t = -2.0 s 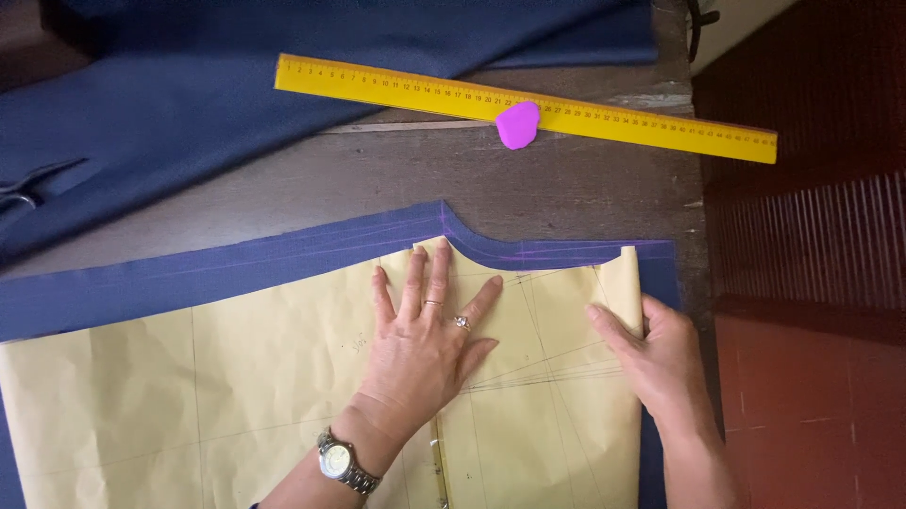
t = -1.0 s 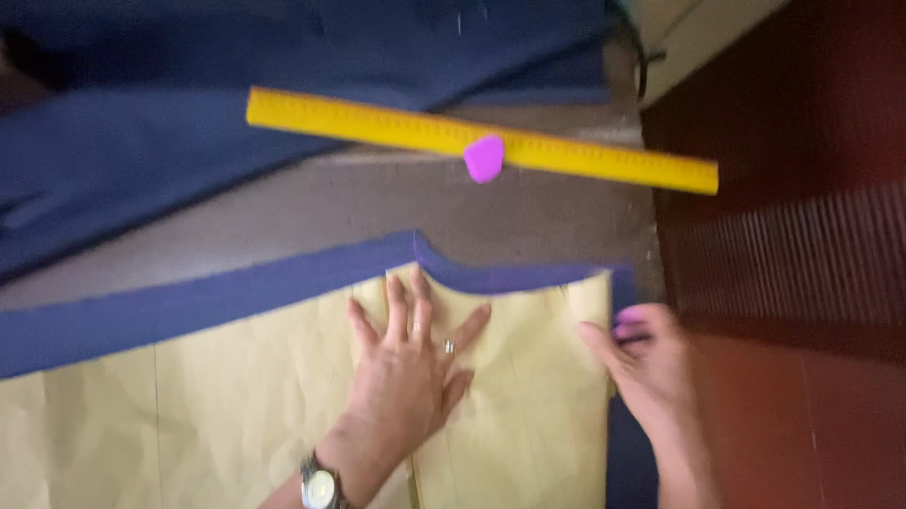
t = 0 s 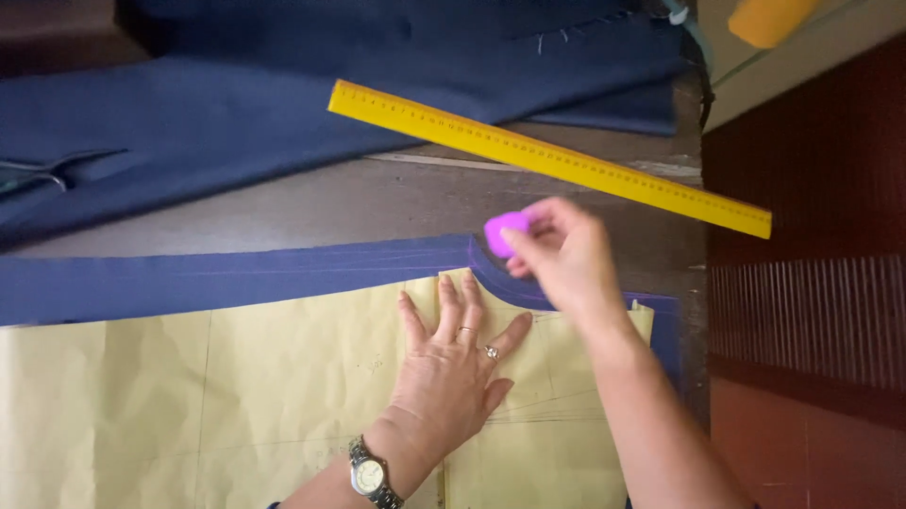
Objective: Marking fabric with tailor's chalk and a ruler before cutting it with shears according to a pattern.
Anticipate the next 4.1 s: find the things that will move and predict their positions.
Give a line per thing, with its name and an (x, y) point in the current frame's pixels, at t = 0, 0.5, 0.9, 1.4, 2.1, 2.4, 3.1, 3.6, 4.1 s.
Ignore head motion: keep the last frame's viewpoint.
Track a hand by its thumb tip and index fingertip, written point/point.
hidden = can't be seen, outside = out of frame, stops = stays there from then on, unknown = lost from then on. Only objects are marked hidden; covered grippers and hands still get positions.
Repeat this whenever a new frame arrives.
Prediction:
pink tailor's chalk: (507, 233) (483, 261) (481, 261) (495, 262) (493, 268) (509, 268) (579, 279) (589, 303) (500, 268)
right hand: (505, 232)/(515, 226) (472, 261)/(487, 262) (471, 258)/(485, 262) (490, 258)/(501, 259) (484, 263)/(495, 269) (507, 264)/(513, 264) (583, 274)/(593, 274) (591, 299)/(598, 302) (492, 265)/(502, 269)

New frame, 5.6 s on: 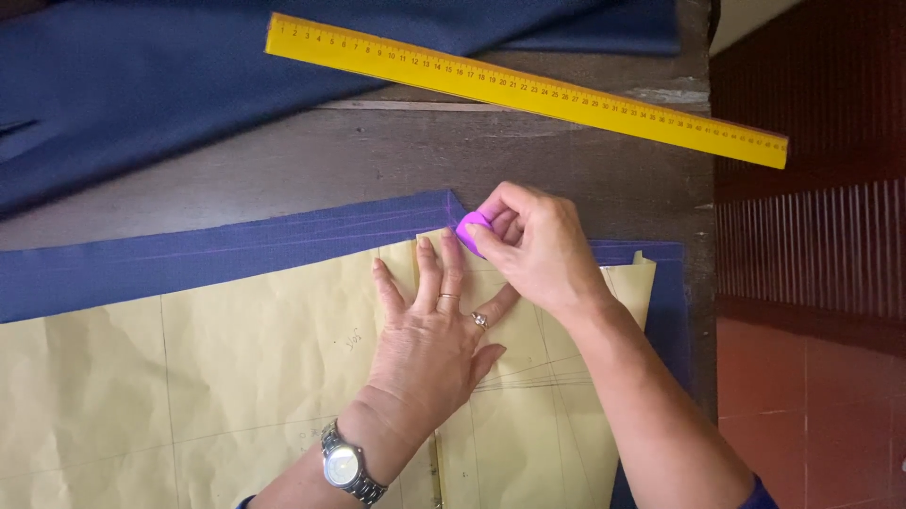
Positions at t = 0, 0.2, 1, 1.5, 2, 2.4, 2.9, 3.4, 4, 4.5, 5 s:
pink tailor's chalk: (474, 232) (472, 231) (488, 243) (509, 252) (499, 251) (524, 258) (521, 257) (545, 262) (576, 191) (574, 173) (574, 173)
tan paper pattern: (297, 389) (297, 389) (297, 389) (297, 389) (297, 389) (297, 389) (297, 389) (297, 389) (297, 389) (319, 399) (295, 406)
left hand: (501, 348)/(519, 279) (501, 349)/(518, 280) (502, 351)/(522, 279) (504, 350)/(520, 281) (503, 351)/(519, 281) (505, 350)/(521, 281) (504, 352)/(521, 282) (505, 352)/(522, 281) (499, 362)/(521, 292) (72, 441)/outside outside
right hand: (462, 230)/(475, 233) (460, 229)/(474, 234) (478, 244)/(491, 248) (499, 253)/(509, 261) (494, 251)/(502, 259) (516, 262)/(522, 266) (513, 260)/(519, 261) (535, 268)/(541, 269) (580, 188)/(589, 188) (611, 178)/(615, 155) (658, 381)/(641, 368)

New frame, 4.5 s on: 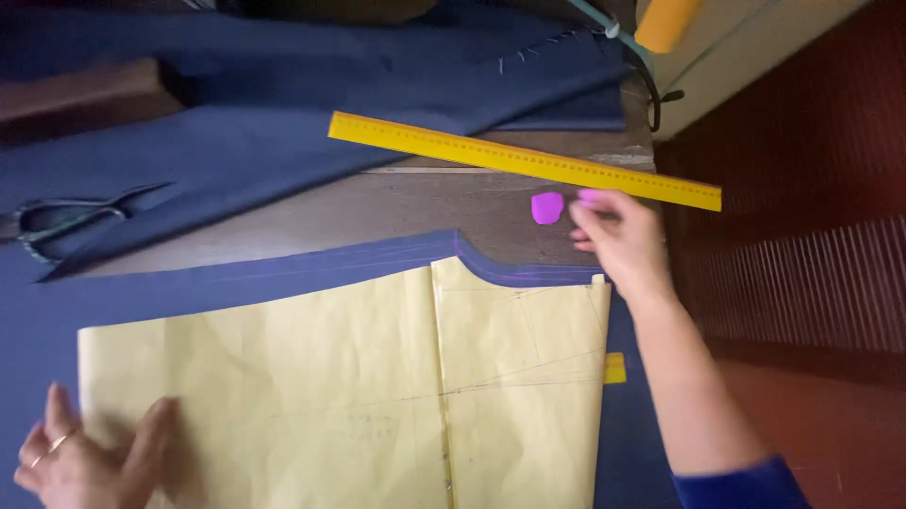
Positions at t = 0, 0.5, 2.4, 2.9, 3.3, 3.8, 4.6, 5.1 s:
pink tailor's chalk: (546, 208) (546, 208) (546, 208) (565, 216) (544, 292) (539, 292) (541, 228) (487, 212)
tan paper pattern: (347, 403) (327, 406) hidden hidden hidden hidden hidden outside
left hand: (166, 411)/(44, 395) (64, 457)/(90, 418) unknown
right hand: (573, 212)/(577, 197) (628, 376)/(617, 369) (559, 224)/(581, 218) (557, 220)/(581, 212) (544, 291)/(553, 292) (537, 293)/(546, 296) (541, 226)/(550, 225) (500, 209)/(506, 205)

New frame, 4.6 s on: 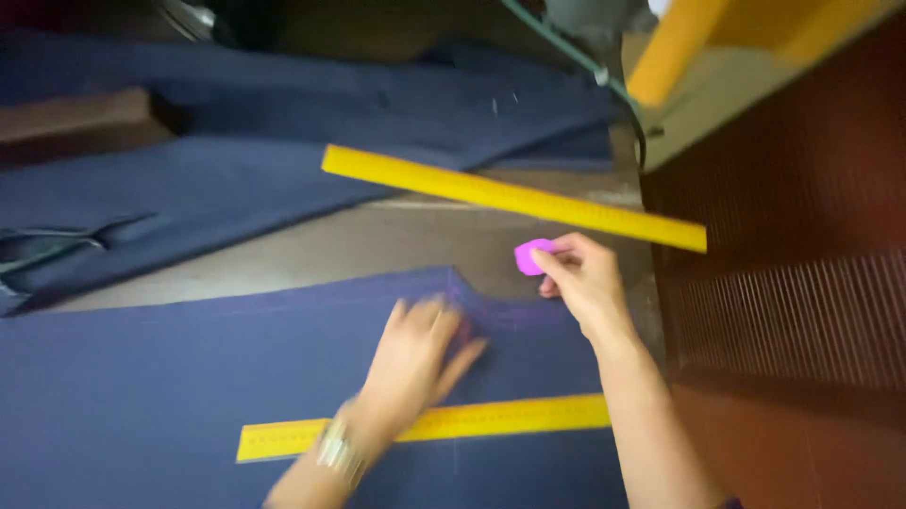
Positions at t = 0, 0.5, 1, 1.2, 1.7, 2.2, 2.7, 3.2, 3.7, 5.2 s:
pink tailor's chalk: (534, 257) (480, 241) (487, 231) stops
green-handled tailor's shears: (17, 257) (17, 257) outside outside (17, 223) (372, 455) (632, 463) (734, 297) (719, 262) (720, 300)
left hand: (480, 348)/(458, 340) (52, 330)/(46, 312) outside outside (39, 298)/(34, 284) (380, 475)/(381, 434) (636, 485)/(622, 446) (615, 394)/(604, 396) (611, 328)/(596, 325) (622, 363)/(609, 361)
right hand: (534, 256)/(542, 255) (493, 238)/(500, 234) (556, 328)/(554, 325) (539, 353)/(537, 350) (450, 358)/(448, 349) (512, 439)/(453, 404) (673, 455)/(627, 424) (751, 329)/(762, 328) (748, 277)/(750, 296) (761, 315)/(747, 335)

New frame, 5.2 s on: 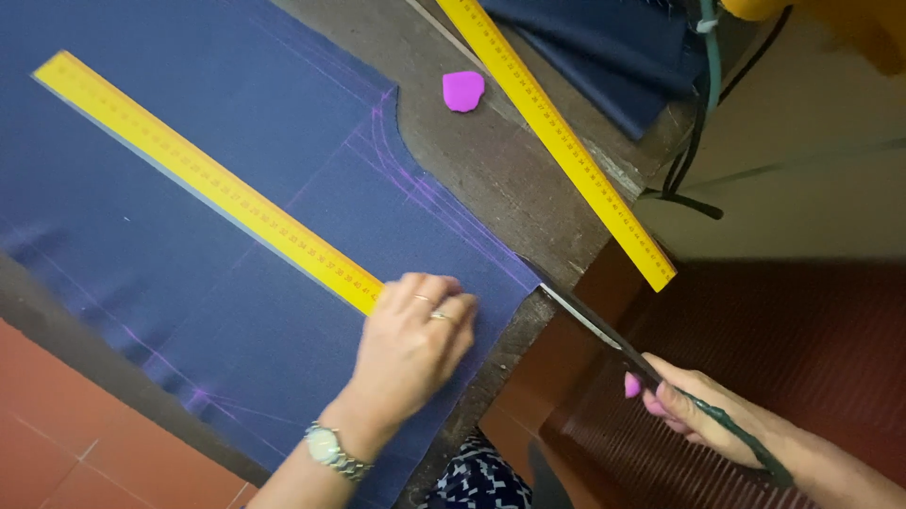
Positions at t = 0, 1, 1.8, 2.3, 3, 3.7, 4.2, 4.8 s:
green-handled tailor's shears: (634, 358) (638, 358) (639, 356) (638, 355) (620, 339) (618, 341) (620, 341) (590, 319)
left hand: (479, 311)/(470, 301) (439, 309)/(441, 293) stops
right hand: (658, 390)/(629, 407) (649, 392)/(635, 406) (636, 383)/(658, 412) (636, 383)/(667, 408) (618, 364)/(632, 392) (613, 360)/(623, 390) (617, 361)/(639, 384) (583, 339)/(591, 362)

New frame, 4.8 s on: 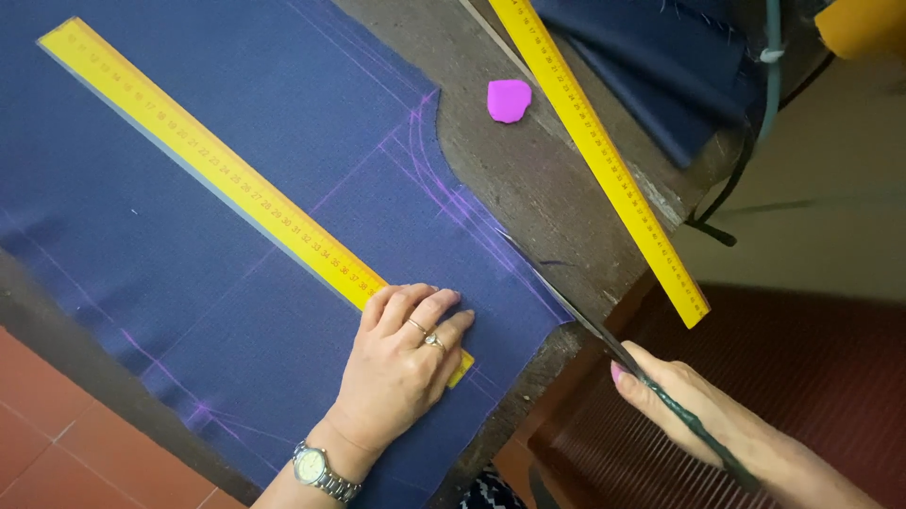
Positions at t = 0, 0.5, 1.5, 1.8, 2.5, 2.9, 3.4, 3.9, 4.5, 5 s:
green-handled tailor's shears: (620, 352) (619, 351) (597, 326) (599, 326) (591, 312) (600, 310) (585, 291) (583, 287) (585, 294) (576, 297)
left hand: (466, 338)/(469, 316) (466, 339)/(469, 316) (467, 341)/(469, 315) (468, 341)/(468, 315) (470, 345)/(470, 315) (465, 336)/(465, 309) (420, 220)/(393, 107) (420, 226)/(394, 112) (418, 226)/(401, 119) (418, 222)/(404, 119)
right hand: (614, 374)/(617, 397) (612, 374)/(632, 404) (594, 349)/(577, 326) (588, 346)/(563, 350) (582, 331)/(580, 354) (597, 333)/(576, 335) (586, 313)/(612, 339) (583, 311)/(589, 324) (580, 313)/(600, 335) (572, 317)/(593, 346)

